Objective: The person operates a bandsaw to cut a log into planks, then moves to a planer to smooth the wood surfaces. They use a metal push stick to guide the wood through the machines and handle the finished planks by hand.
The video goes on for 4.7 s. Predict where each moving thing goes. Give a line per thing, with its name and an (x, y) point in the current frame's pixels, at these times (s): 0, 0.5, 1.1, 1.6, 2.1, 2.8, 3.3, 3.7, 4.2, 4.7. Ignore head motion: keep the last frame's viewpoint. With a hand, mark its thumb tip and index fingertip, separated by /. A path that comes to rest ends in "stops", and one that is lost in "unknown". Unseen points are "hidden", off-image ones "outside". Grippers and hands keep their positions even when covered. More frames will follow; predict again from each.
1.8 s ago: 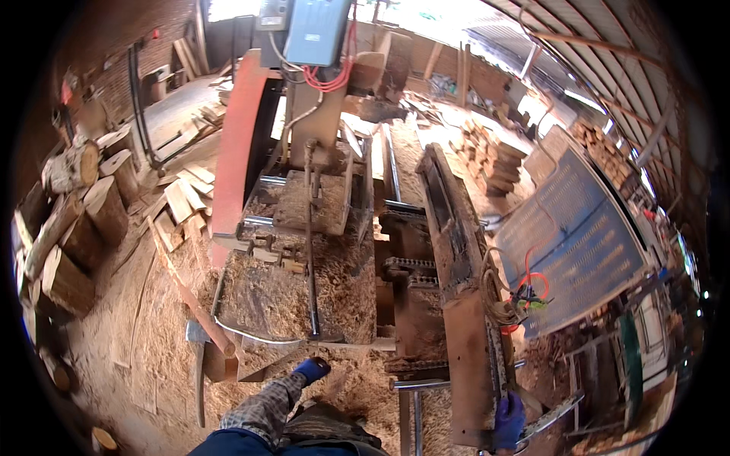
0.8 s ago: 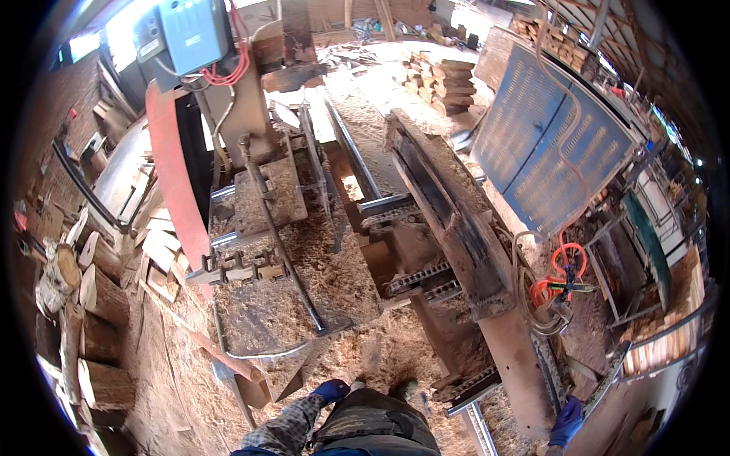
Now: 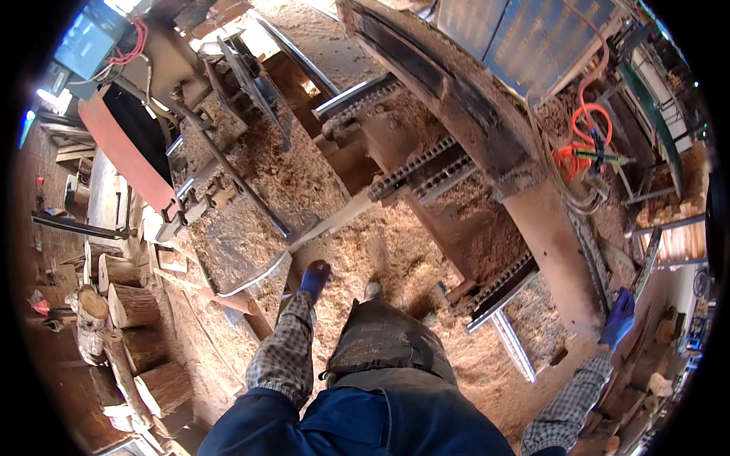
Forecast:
rusty metal saw carriage: (490, 160) (487, 159) (500, 162) (513, 159) (504, 157) (526, 153) (537, 151) (531, 155) (513, 139) (513, 139)
green air blow gun with orange coiled hose: (600, 156) (600, 156) (600, 156) (600, 156) (600, 156) (600, 156) (641, 160) hidden (470, 326) (297, 288)
left hand: (329, 266)/(328, 263) (317, 318)/(310, 307) (289, 298)/(283, 288) (296, 290)/(285, 280) (381, 303)/(377, 289) (549, 126)/(538, 110) (545, 159)/(541, 119) (533, 143)/(539, 106) (463, 318)/(476, 269) (254, 258)/(277, 274)
right hand: (626, 291)/(623, 289) (629, 278)/(628, 275) (636, 274)/(636, 267) (638, 277)/(636, 273) (627, 275)/(625, 277) (602, 166)/(615, 162) (635, 153)/(635, 154) unknown

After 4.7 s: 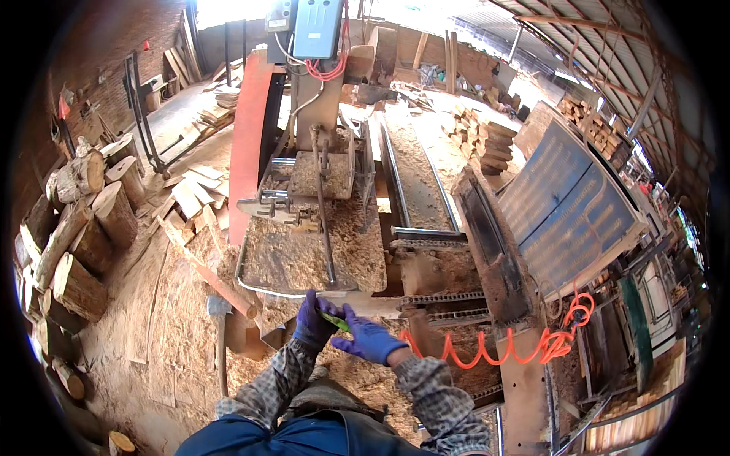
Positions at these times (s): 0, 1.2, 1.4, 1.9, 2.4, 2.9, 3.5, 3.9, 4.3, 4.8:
rusty metal saw carriage: (500, 294) (500, 294) (500, 294) (500, 294) (500, 294) (500, 294) (506, 328) (504, 335) (512, 340) (503, 334)
green air blow gun with orange coiled hose: (335, 321) (440, 378) (455, 412) (441, 387) (455, 313) (449, 315) (439, 401) outside (439, 455) (525, 420)
left hand: (308, 289)/(319, 308) (371, 403)/(366, 405) (362, 420)/(357, 419) (364, 430)/(363, 428) (385, 410)/(381, 406) (428, 386)/(433, 391) (509, 280)/(521, 259) (508, 272)/(514, 255) (508, 281)/(518, 264) (494, 276)/(505, 258)
right hand: (333, 340)/(348, 304) (430, 382)/(448, 383) (444, 415)/(460, 414) (431, 387)/(447, 385) (445, 316)/(460, 318) (437, 320)/(449, 327) (427, 403)/(436, 414) outside (428, 452)/outside (510, 423)/(514, 428)

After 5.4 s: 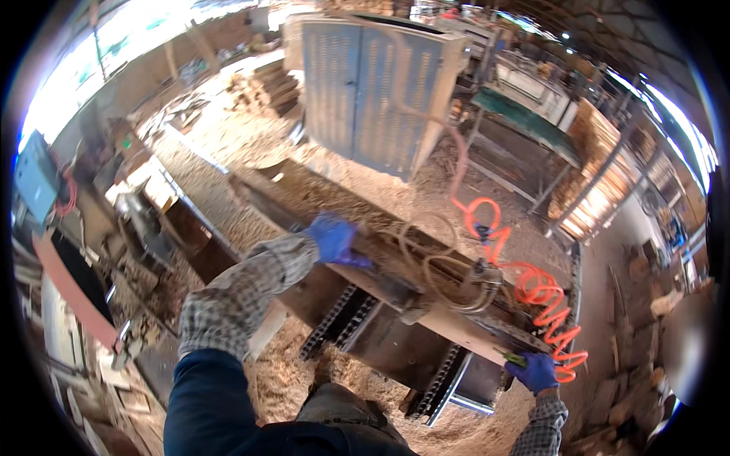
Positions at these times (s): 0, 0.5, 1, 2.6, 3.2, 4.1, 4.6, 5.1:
rusty metal saw carriage: (405, 296) (438, 305) (413, 270) stops
green air blow gun with orange coiled hose: (516, 359) (351, 353) (277, 309) (282, 287) (219, 267) (181, 243) (171, 263) (166, 218)
long metal lever rod: (146, 302) (146, 302) (146, 302) (146, 302) (146, 302) (135, 295) (107, 310) (108, 305)
left hand: (369, 268)/(349, 239) (390, 311)/(382, 276) (279, 414)/(284, 419) (270, 392)/(272, 392) (277, 382)/(277, 380) (186, 325)/(193, 326) (129, 361)/(139, 368) (136, 368)/(144, 373)
right hand: (508, 364)/(519, 360) (350, 356)/(367, 352) (271, 320)/(290, 306) (284, 297)/(293, 291) (216, 275)/(235, 263) (173, 252)/(192, 245) (168, 270)/(181, 260) (165, 226)/(173, 218)

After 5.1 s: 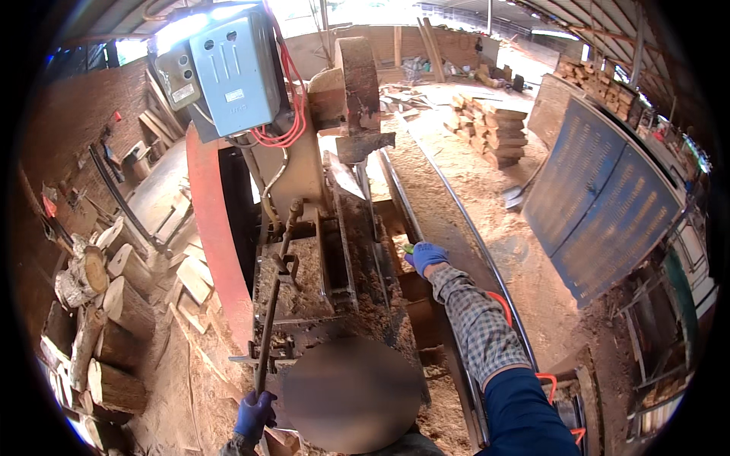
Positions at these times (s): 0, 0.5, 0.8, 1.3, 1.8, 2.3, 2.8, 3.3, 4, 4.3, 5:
green air blow gun with orange coiled hose: (411, 250) (390, 246) (390, 245) (402, 296) (401, 376) outside outside outside outside outside hidden
long metal lever rod: (273, 302) (273, 295) (275, 292) (272, 309) (277, 319) (268, 326) (270, 311) (274, 324) (269, 401) (269, 401) hidden
left hand: (268, 394)/(273, 400) (259, 400)/(266, 405) (261, 398)/(266, 404) (262, 392)/(268, 398) (264, 382)/(269, 389) (256, 382)/(258, 385) (252, 365)/(252, 370) (262, 363)/(261, 364) outside outside unknown
right hand: (405, 257)/(417, 253) (393, 252)/(399, 251) (393, 253)/(400, 252) (397, 305)/(410, 301) (393, 385)/(409, 381) outside outside outside outside outside unknown

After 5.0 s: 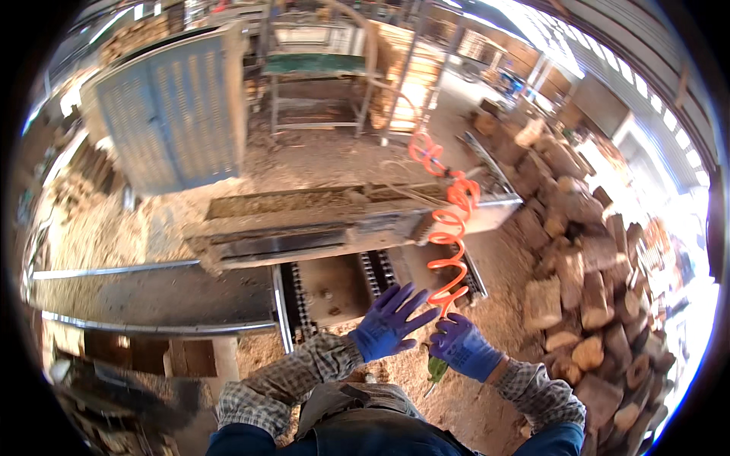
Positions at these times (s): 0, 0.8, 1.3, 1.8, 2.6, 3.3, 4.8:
rusty metal saw carriage: (359, 234) (359, 234) (359, 234) (359, 234) (359, 234) (359, 234) (422, 233)
green air blow gun with orange coiled hose: (437, 367) (523, 327) (516, 311) (457, 100) (501, 117) (588, 194) (426, 179)
left hand: (417, 345)/(438, 310) (503, 327)/(504, 311) (496, 303)/(490, 297) (443, 115)/(421, 102) (491, 131)/(489, 133) (581, 203)/(582, 202) (489, 188)/(483, 186)
right hand: (434, 350)/(440, 348) (548, 310)/(551, 303) (458, 280)/(458, 283) (479, 330)/(480, 330) (519, 347)/(517, 347) (581, 210)/(567, 192) (416, 168)/(411, 164)

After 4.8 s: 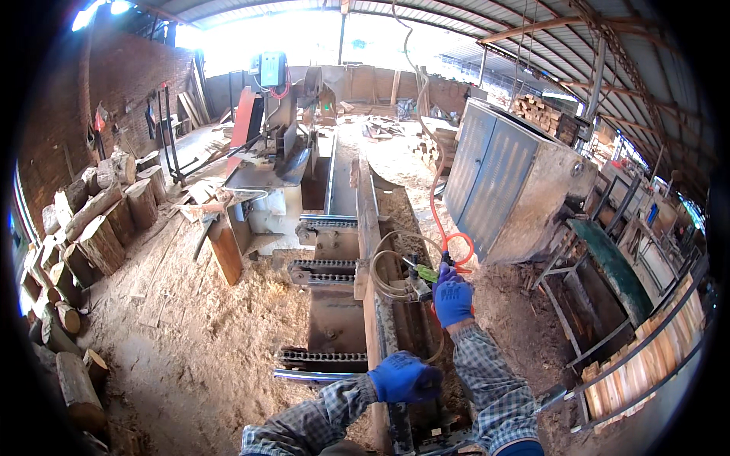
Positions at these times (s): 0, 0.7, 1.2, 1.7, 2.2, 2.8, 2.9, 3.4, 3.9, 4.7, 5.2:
rusty metal saw carriage: (371, 296) (397, 324) (459, 411) (459, 411) hidden hidden hidden hidden hidden hidden hidden
left hand: (436, 391)/(440, 381) (432, 385)/(427, 381) outside unknown
right hand: (448, 278)/(449, 269) (528, 377)/(514, 342) outside/(601, 450) unknown

